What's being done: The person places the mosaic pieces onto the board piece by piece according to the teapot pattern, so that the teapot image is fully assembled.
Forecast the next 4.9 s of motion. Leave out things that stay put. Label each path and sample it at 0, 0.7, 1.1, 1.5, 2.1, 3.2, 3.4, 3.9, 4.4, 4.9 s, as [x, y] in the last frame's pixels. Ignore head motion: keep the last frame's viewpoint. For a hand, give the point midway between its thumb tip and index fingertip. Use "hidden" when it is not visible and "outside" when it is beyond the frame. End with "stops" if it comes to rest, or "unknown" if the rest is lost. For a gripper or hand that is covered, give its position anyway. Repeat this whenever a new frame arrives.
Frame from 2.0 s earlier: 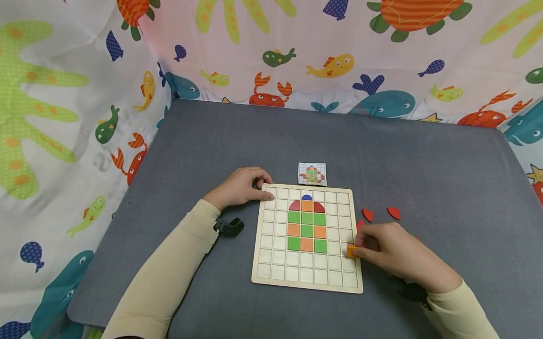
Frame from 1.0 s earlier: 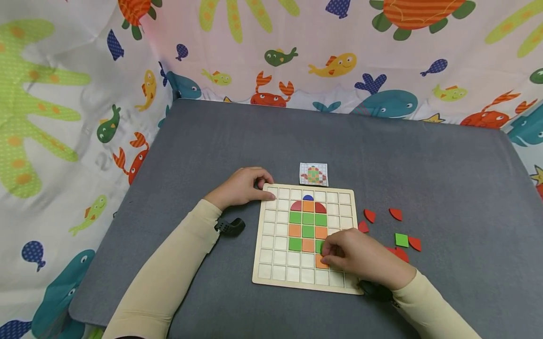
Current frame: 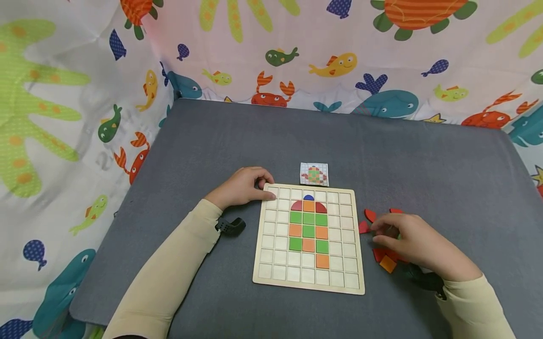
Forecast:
green square tile: [402, 239] [401, 239] [394, 241] [374, 233] [329, 239] [307, 258] stops
right hand: [371, 236] [397, 240] [392, 238] [375, 231] [333, 240] [307, 253] [307, 253] [307, 254] [338, 246] [375, 251]

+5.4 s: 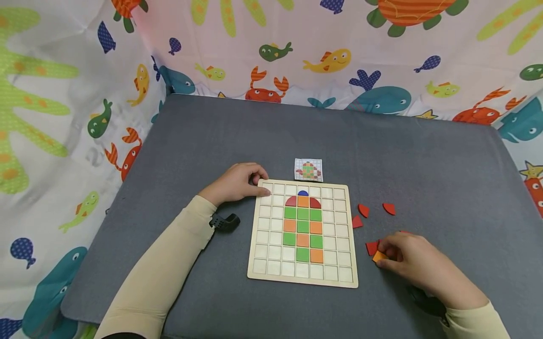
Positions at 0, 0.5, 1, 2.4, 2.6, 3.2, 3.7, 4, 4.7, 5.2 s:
orange square tile: [379, 257] [368, 264] [347, 260] [288, 254] stops
red quarter-circle tile: [363, 210] [363, 210] [363, 210] [363, 210] [363, 210] [361, 208] [360, 207] [360, 206] [341, 207] [327, 217]
right hand: [377, 258] [368, 266] [351, 259] [291, 253] [291, 252] [335, 214] [357, 208] [360, 209] [340, 206] [326, 215]

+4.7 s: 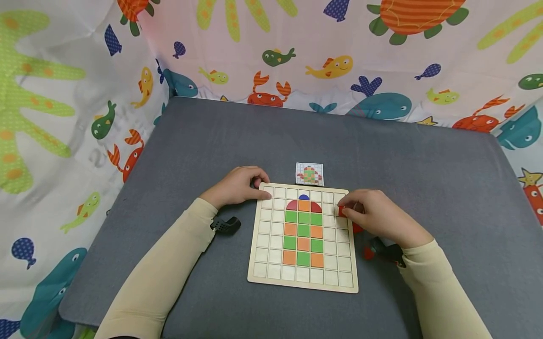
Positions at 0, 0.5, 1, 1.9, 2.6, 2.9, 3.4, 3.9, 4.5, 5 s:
red quarter-circle tile: [342, 211] [328, 221] stops
red quarter-circle tile: [357, 229] hidden hidden [356, 226] [355, 231] [344, 233] stops
red quarter-circle tile: [368, 253] [368, 253] [368, 253] [368, 253] [368, 253] [368, 253] [368, 253] [368, 253] [369, 251] [344, 251]
right hand: [341, 210] [327, 219] [326, 220] [352, 226] [356, 230] [345, 232] [343, 234] [361, 241] [366, 253] [344, 254]

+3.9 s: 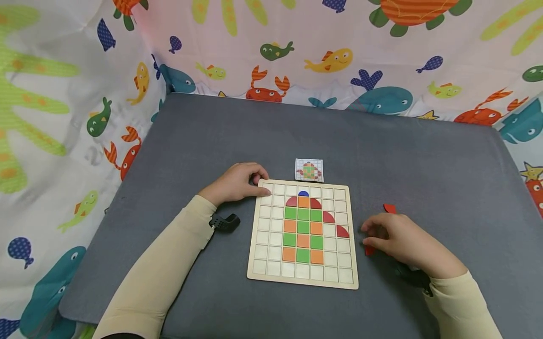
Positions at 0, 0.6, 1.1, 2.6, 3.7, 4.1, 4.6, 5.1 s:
red quarter-circle tile: [369, 250] [369, 248] [344, 248] stops
red quarter-circle tile: [389, 208] [389, 208] [389, 208] [386, 209] [332, 258] stops
right hand: [361, 238] [366, 249] [344, 251] [386, 212] [330, 260] [331, 259] [334, 252] [387, 232]

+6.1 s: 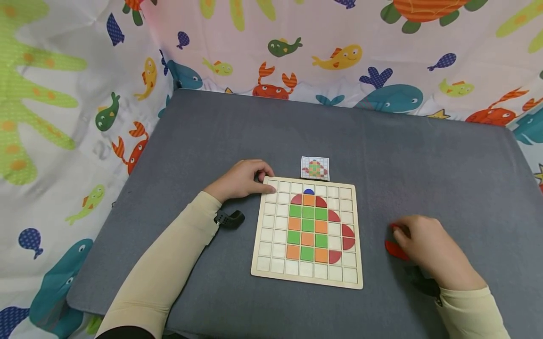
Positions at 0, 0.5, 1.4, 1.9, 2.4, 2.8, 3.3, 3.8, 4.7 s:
red quarter-circle tile: [396, 229] [347, 216] [285, 216] [280, 221] stops
red quarter-circle tile: [391, 248] [391, 248] [391, 248] [391, 248] [391, 248] [391, 248] [391, 248] [391, 248] [361, 234]
right hand: [392, 229] [348, 218] [287, 219] [282, 222] [282, 223] [293, 217] [335, 219] [377, 235] [356, 236]

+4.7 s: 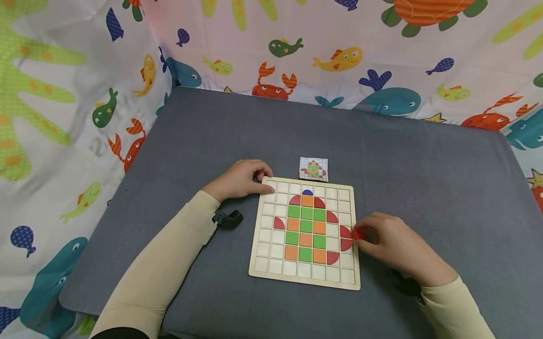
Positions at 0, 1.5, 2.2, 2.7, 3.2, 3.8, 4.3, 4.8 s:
red quarter-circle tile: [359, 234] [278, 235] stops
red quarter-circle tile: [399, 254] [399, 254] [399, 254] hidden hidden [394, 248] [362, 233] [329, 218]
right hand: [354, 236] [280, 239] [283, 235] [317, 223] [357, 229] [392, 251] [373, 242] [330, 223]

